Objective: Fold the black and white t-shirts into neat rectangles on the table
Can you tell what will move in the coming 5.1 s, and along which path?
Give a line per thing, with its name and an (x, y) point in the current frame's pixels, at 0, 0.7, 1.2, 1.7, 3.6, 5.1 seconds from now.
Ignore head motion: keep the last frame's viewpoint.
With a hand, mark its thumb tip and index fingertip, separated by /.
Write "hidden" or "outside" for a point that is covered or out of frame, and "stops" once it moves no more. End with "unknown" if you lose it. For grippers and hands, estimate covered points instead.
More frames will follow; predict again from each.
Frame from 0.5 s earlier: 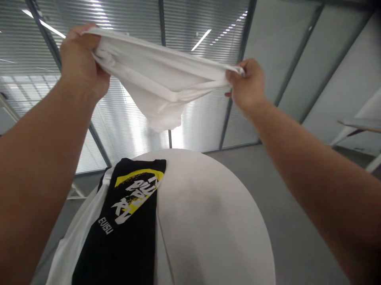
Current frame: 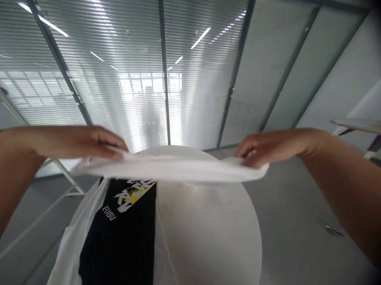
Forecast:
white t-shirt: (176, 169) (173, 224) (178, 215) (174, 208) (167, 204) (166, 201)
left hand: (104, 121)/(109, 116) (154, 191)/(157, 190) (152, 172)/(151, 173) (126, 171)/(123, 165) unknown
right hand: (244, 168)/(247, 172) (195, 189)/(194, 182) (204, 172)/(205, 169) (212, 170)/(214, 166) (172, 162)/(169, 159) (151, 161)/(150, 154)

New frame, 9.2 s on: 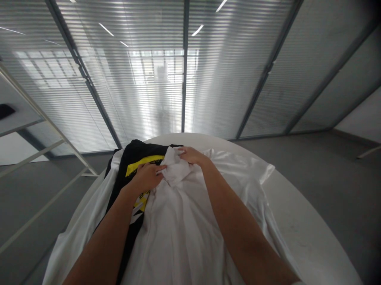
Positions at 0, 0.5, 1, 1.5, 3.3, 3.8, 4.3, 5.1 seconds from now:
white t-shirt: (195, 214) (194, 213) (194, 214) (193, 214) (210, 223) (208, 221) stops
left hand: (162, 173)/(167, 166) (160, 170)/(165, 167) (158, 171)/(163, 168) (158, 167)/(162, 161) (177, 180)/(180, 170) unknown
right hand: (179, 158)/(175, 151) (177, 160)/(170, 151) (168, 156)/(166, 146) (168, 155)/(166, 146) (263, 160)/(261, 159) (272, 157)/(273, 155) (268, 170)/(265, 166) (234, 174)/(222, 160)

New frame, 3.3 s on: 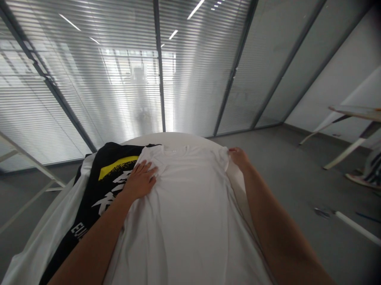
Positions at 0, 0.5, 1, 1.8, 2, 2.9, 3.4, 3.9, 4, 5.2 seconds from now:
white t-shirt: (188, 212) (187, 212) (187, 211) (184, 210) (184, 210) (184, 211) (183, 210) (182, 208) stops
right hand: (228, 151)/(228, 151) (234, 148)/(236, 146) (233, 159)/(231, 156) (206, 165)/(196, 155) (207, 167)/(199, 149) (217, 163)/(217, 155) (200, 159)/(202, 150) unknown

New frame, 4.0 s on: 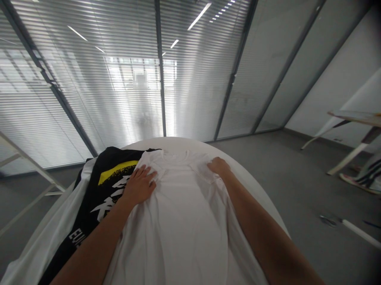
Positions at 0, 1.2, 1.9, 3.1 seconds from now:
white t-shirt: (182, 214) (179, 213) (186, 207) (155, 215)
left hand: (154, 181)/(156, 172) (154, 182)/(157, 173) (177, 140)/(180, 148) (144, 149)/(144, 152)
right hand: (210, 164)/(212, 163) (202, 155)/(199, 149) (193, 160)/(184, 147) (149, 201)/(145, 187)

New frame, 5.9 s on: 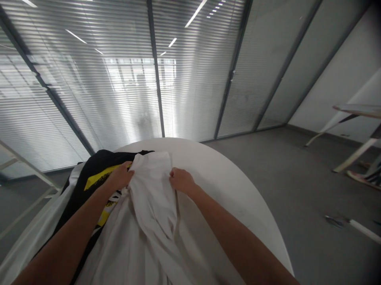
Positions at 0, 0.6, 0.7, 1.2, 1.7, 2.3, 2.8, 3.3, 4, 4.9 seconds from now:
white t-shirt: (149, 218) (146, 214) (146, 214) (163, 210) (170, 203) (176, 226) (178, 233) (188, 241) (185, 254) (181, 263)
left hand: (133, 170)/(132, 163) (134, 170)/(134, 163) (134, 170)/(133, 163) (155, 164)/(155, 158) (160, 168)/(160, 159) (155, 227)/(158, 208) (164, 248)/(165, 218) outside/(190, 254) outside/(182, 263) (169, 279)/(179, 249)
right hand: (173, 177)/(171, 176) (167, 161)/(165, 161) (166, 160)/(164, 162) (183, 157)/(182, 155) unknown

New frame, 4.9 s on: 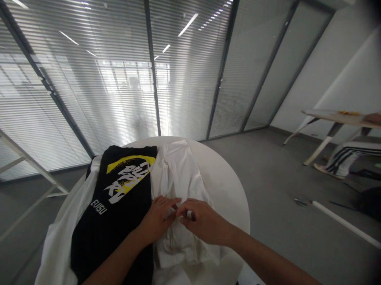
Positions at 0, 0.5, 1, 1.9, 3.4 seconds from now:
white t-shirt: (183, 202) (182, 205) (184, 209) (182, 212) (185, 211)
left hand: (176, 213)/(181, 200) (169, 206)/(173, 206) (163, 219)/(173, 205) (169, 210)/(175, 200) (169, 212)/(175, 208)
right hand: (183, 218)/(179, 218) (200, 254)/(182, 216) (187, 260)/(169, 250) (216, 247)/(204, 218) (187, 177)/(186, 170)

